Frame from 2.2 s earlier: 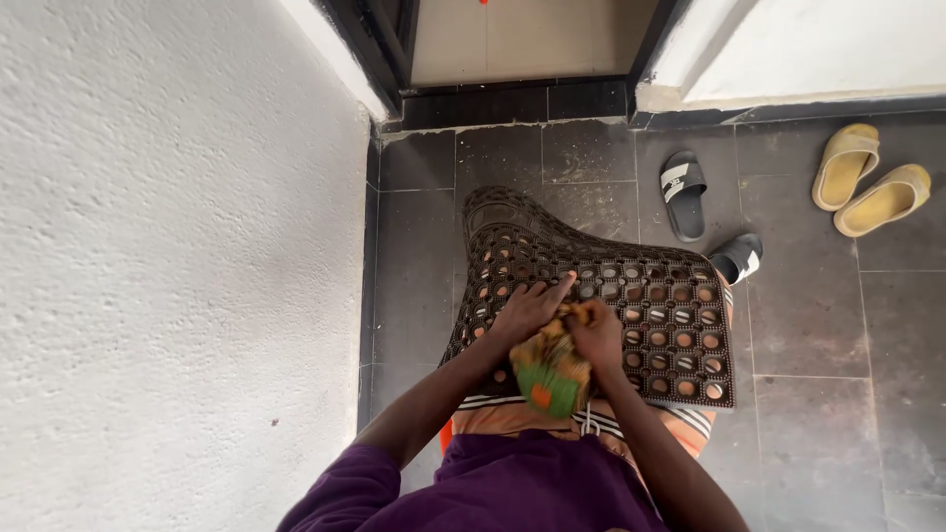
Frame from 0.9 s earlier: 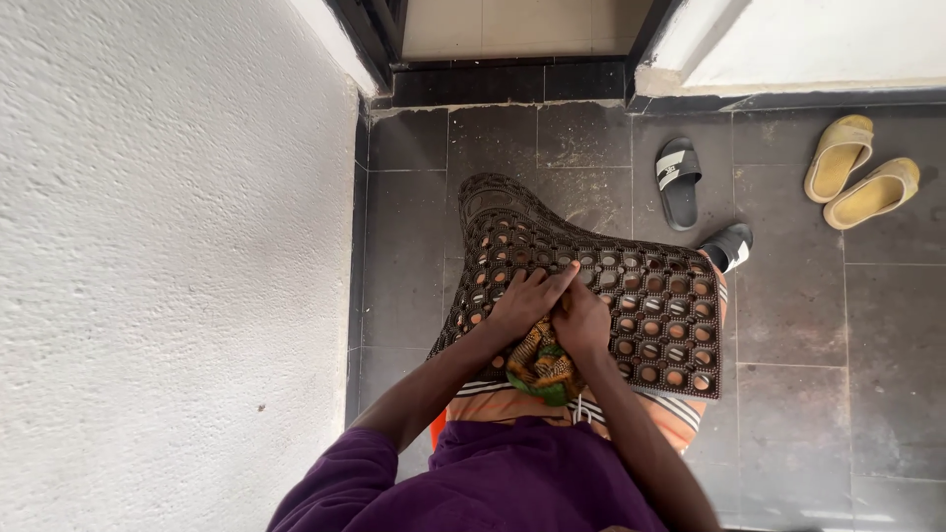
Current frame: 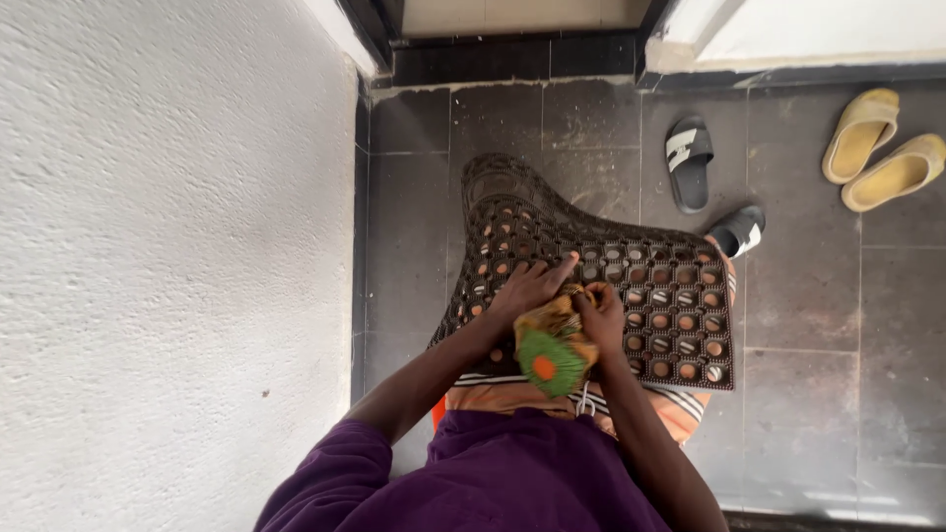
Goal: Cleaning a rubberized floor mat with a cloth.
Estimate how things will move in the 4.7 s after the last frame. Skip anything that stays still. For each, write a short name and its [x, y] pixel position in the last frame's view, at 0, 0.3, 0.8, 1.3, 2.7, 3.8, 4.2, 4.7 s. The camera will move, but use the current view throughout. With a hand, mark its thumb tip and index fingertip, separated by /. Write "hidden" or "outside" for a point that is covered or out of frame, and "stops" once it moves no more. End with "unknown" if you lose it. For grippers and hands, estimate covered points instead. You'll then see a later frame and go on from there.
dark perforated rubber floor mat: [585, 281] [575, 289] [565, 286] [564, 279] [566, 281] [576, 280] [589, 280] [587, 284]
orange and green patterned cloth: [554, 343] [624, 385] [600, 379] [586, 383] [563, 376] [562, 374] [543, 360] [534, 373]
left hand: [553, 290]/[571, 256] [540, 316]/[557, 265] [527, 315]/[548, 266] [532, 305]/[549, 262] [537, 319]/[517, 260] [551, 318]/[539, 288] [542, 310]/[535, 284] [531, 305]/[530, 284]
right hand: [580, 297]/[585, 291] [616, 322]/[608, 312] [607, 355]/[595, 309] [563, 346]/[561, 302] [554, 334]/[542, 301] [578, 331]/[565, 310] [566, 310]/[565, 300] [564, 330]/[563, 327]

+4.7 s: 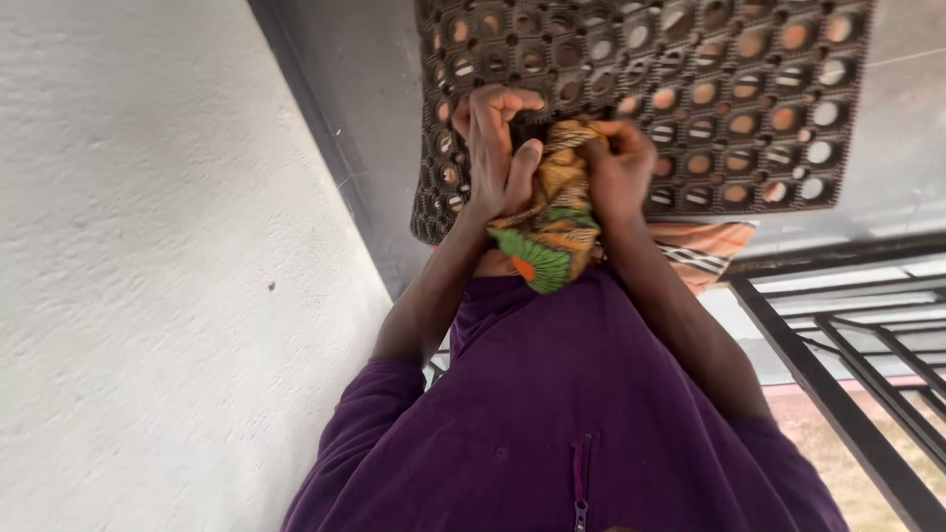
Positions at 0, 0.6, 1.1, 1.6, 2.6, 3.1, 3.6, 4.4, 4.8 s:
dark perforated rubber floor mat: [621, 62] [628, 58] [628, 53] [624, 47] [631, 42] [647, 34] [639, 48] stops
orange and green patterned cloth: [554, 210] [664, 236] [610, 207] [586, 203] [579, 192] [597, 175] [742, 211] [601, 208] [596, 215]
left hand: [530, 129]/[520, 93] [538, 104]/[518, 83] [530, 115]/[520, 89] [553, 109]/[523, 84] [546, 106]/[537, 77] [540, 113]/[535, 74] [557, 124]/[569, 55] [543, 125]/[580, 65] [542, 87]/[579, 56]
right hand: [589, 135]/[587, 130] [666, 173]/[653, 125] [565, 150]/[556, 107] [600, 151]/[612, 113] [581, 113]/[580, 94] [620, 112]/[618, 103] [692, 160]/[688, 151] [580, 167]/[582, 109] [583, 171]/[585, 106]

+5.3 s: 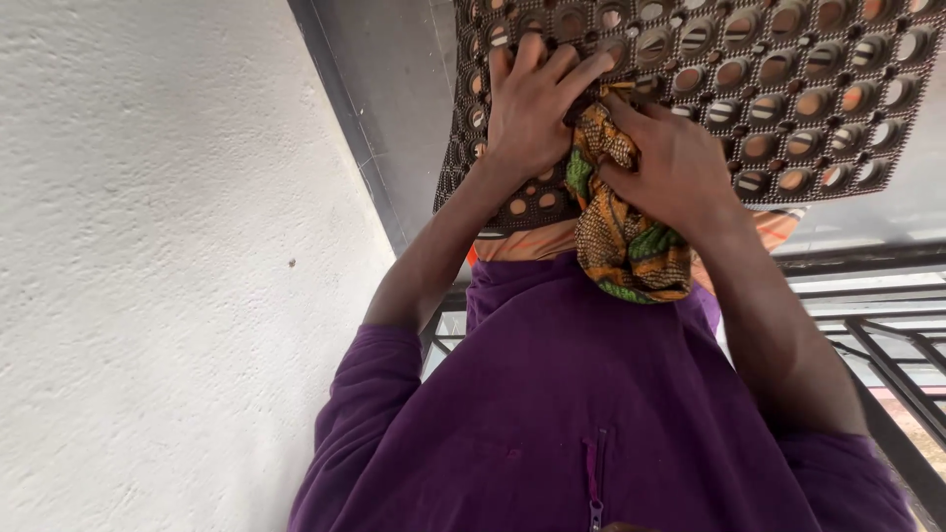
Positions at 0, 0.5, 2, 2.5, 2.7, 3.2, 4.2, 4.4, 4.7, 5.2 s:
dark perforated rubber floor mat: [674, 38] [673, 36] [668, 46] [697, 39] [692, 43] [686, 46] [671, 41] [666, 44] [671, 44] [675, 33]
orange and green patterned cloth: [621, 216] [631, 187] [634, 220] [666, 198] [671, 197] [696, 196] [804, 221] [796, 218] [611, 223] [696, 185]
left hand: [561, 97]/[606, 50] [556, 97]/[610, 43] [578, 110]/[612, 61] [587, 122]/[621, 52] [585, 124]/[610, 58] [587, 118]/[611, 58] [567, 115]/[603, 51] [566, 115]/[603, 52] [572, 110]/[606, 53] [572, 109]/[600, 58]
right hand: [604, 159]/[613, 87] [623, 134]/[647, 94] [612, 135]/[618, 90] [631, 129]/[616, 103] [627, 137]/[606, 119] [643, 137]/[608, 114] [722, 146]/[705, 110] [723, 147]/[716, 109] [601, 161]/[607, 96] [651, 147]/[654, 120]

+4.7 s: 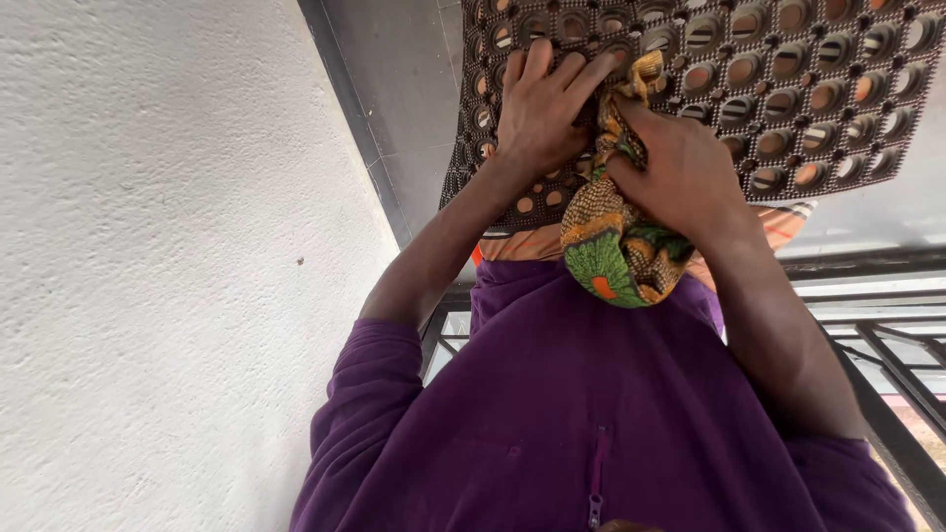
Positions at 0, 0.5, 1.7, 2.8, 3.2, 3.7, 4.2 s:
dark perforated rubber floor mat: [680, 44] [684, 33] [658, 52] [652, 58] [641, 66] [627, 64] [617, 67]
orange and green patterned cloth: [618, 222] [704, 184] [859, 184] [823, 234] [625, 259] [618, 259] [604, 258]
left hand: [580, 110]/[614, 52] [580, 109]/[608, 57] [464, 101]/[451, 76] [575, 155]/[588, 76] [564, 145]/[592, 68] [565, 140]/[600, 68] [566, 131]/[592, 69]
right hand: [609, 160]/[615, 95] [659, 146]/[662, 119] [845, 101]/[873, 75] [750, 145]/[792, 110] [605, 190]/[618, 148] [593, 185]/[603, 146] [585, 192]/[598, 141]

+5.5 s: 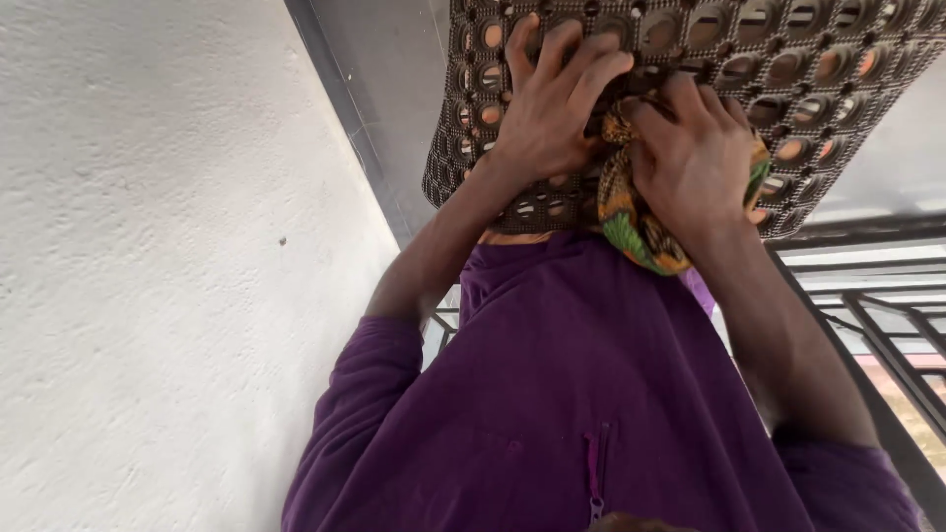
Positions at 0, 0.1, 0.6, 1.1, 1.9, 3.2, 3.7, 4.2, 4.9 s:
dark perforated rubber floor mat: [662, 47] [669, 46] [663, 60] [662, 43] [659, 27] [675, 19] [674, 14] [671, 11] [668, 25]
orange and green patterned cloth: [636, 214] [640, 221] [631, 219] [660, 218] [663, 212] [642, 166] [658, 217] [634, 199] [650, 193]
left hand: [597, 120]/[623, 68] [594, 113]/[620, 72] [610, 118]/[634, 50] [605, 103]/[628, 53] [599, 94]/[624, 44] [608, 101]/[627, 56] [605, 109]/[621, 50] [605, 93]/[631, 56] [598, 94]/[622, 59]
right hand: [647, 136]/[644, 113] [640, 134]/[640, 125] [632, 131]/[651, 104] [645, 125]/[641, 105] [670, 161]/[654, 125] [644, 103]/[650, 81] [621, 159]/[640, 110] [644, 130]/[632, 101] [645, 114]/[630, 93]

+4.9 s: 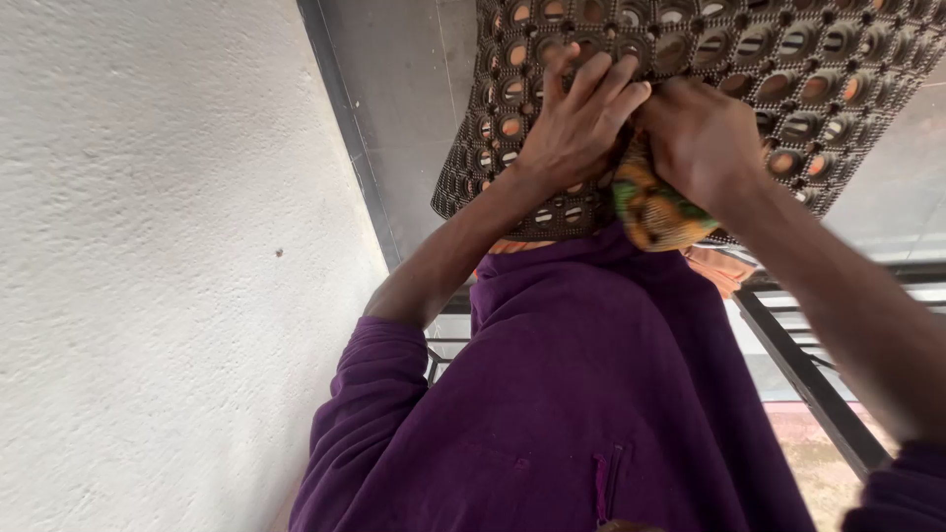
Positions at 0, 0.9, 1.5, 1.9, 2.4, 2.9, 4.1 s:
orange and green patterned cloth: [656, 207] [624, 234] [648, 234] [647, 235] [632, 237] [627, 226] [639, 234]
left hand: [610, 115]/[637, 82] [606, 131]/[634, 82] [618, 149]/[631, 81] [619, 153]/[634, 83] [606, 134]/[630, 76] [595, 128]/[626, 73] [602, 140]/[623, 72]
right hand: [656, 133]/[644, 113] [641, 189]/[657, 128] [641, 185]/[646, 139] [639, 191]/[659, 136] [640, 195]/[645, 137] [619, 182]/[648, 113] [643, 199]/[642, 135]

